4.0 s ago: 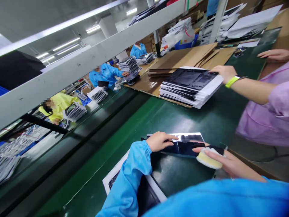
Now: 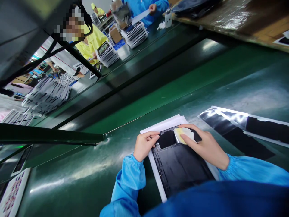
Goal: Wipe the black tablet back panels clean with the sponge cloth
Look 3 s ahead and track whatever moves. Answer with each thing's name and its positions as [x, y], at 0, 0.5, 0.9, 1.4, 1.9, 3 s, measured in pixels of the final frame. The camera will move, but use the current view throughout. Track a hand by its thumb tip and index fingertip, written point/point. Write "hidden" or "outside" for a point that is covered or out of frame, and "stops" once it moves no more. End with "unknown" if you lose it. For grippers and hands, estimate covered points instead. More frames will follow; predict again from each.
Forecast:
left hand: [158, 137]/[159, 134] [157, 137]/[159, 134] [160, 138]/[161, 134] [159, 138]/[161, 134] [159, 138]/[161, 134] [174, 150]/[178, 142]

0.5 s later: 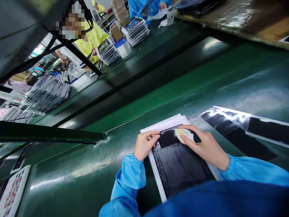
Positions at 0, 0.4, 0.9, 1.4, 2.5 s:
left hand: [157, 136]/[160, 133] [160, 138]/[161, 133] [160, 137]/[161, 133] [159, 137]/[161, 133] [174, 149]/[179, 141]

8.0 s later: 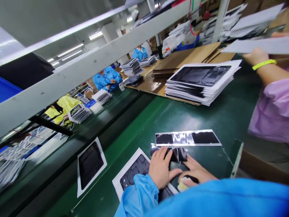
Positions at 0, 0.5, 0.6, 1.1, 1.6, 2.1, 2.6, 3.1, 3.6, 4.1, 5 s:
yellow and white sponge cloth: [186, 184] [178, 181] [177, 180] [168, 177] [150, 186] [142, 155] [141, 162] [142, 163] stops
small black film patch: [178, 154] [159, 149] [153, 148] [154, 168] [141, 183] [136, 170] [135, 172] [137, 173] stops
clear film backing strip: [169, 154] [161, 145] stops
left hand: [182, 170]/[172, 150] [159, 150]/[163, 162] [153, 150]/[157, 163] [151, 179]/[154, 161] [139, 182]/[141, 175] [126, 174]/[128, 172] [126, 172]/[129, 171] [127, 172]/[130, 171] stops

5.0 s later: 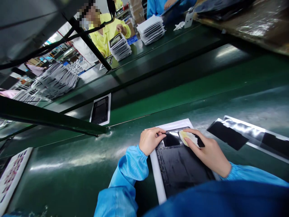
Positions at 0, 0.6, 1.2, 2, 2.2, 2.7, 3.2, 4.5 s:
yellow and white sponge cloth: [189, 139] [189, 139] [175, 138] [191, 141] [207, 137] [202, 150] [227, 133] [229, 177]
black tablet back panel on white sheet: [183, 164] [183, 164] [183, 164] [183, 164] [190, 168] [208, 172] [191, 134] [119, 104]
small black film patch: [173, 139] [172, 138] [173, 137] [173, 137] [173, 137] [173, 133] [180, 103] hidden
left hand: [164, 135]/[165, 133] [164, 144]/[167, 140] [159, 150]/[166, 143] [172, 143]/[178, 141] [173, 130]/[171, 129] [174, 124]/[174, 127] [158, 120]/[158, 120] [233, 141]/[234, 133]
right hand: [186, 138]/[183, 132] [185, 137]/[183, 132] [173, 136]/[170, 133] [191, 138]/[185, 133] [211, 133]/[199, 129] [205, 140]/[190, 131] [243, 125]/[225, 114] [230, 170]/[214, 162]

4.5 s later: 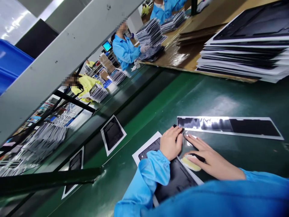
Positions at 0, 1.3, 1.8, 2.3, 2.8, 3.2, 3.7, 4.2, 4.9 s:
yellow and white sponge cloth: [191, 163] [174, 146] [159, 146] stops
small black film patch: [177, 130] [156, 150] [152, 153] stops
left hand: [182, 135]/[183, 129] [147, 151]/[149, 150] [145, 153]/[147, 150] [145, 153]/[148, 150] [146, 152]/[148, 150] [146, 152]/[148, 150] [146, 152]/[148, 150] [148, 154]/[148, 150] [147, 156]/[145, 152]
right hand: [186, 157]/[183, 156] [172, 138]/[171, 139] [156, 145]/[156, 140] [157, 146]/[156, 142] stops

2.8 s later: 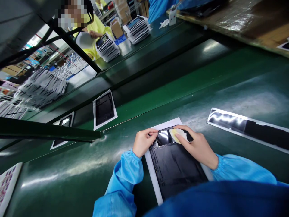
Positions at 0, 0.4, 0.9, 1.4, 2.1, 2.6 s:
left hand: [156, 134]/[158, 133] [156, 134]/[158, 133] [156, 134]/[158, 133] [157, 137]/[158, 132] [155, 138]/[154, 133] [154, 153]/[160, 145]

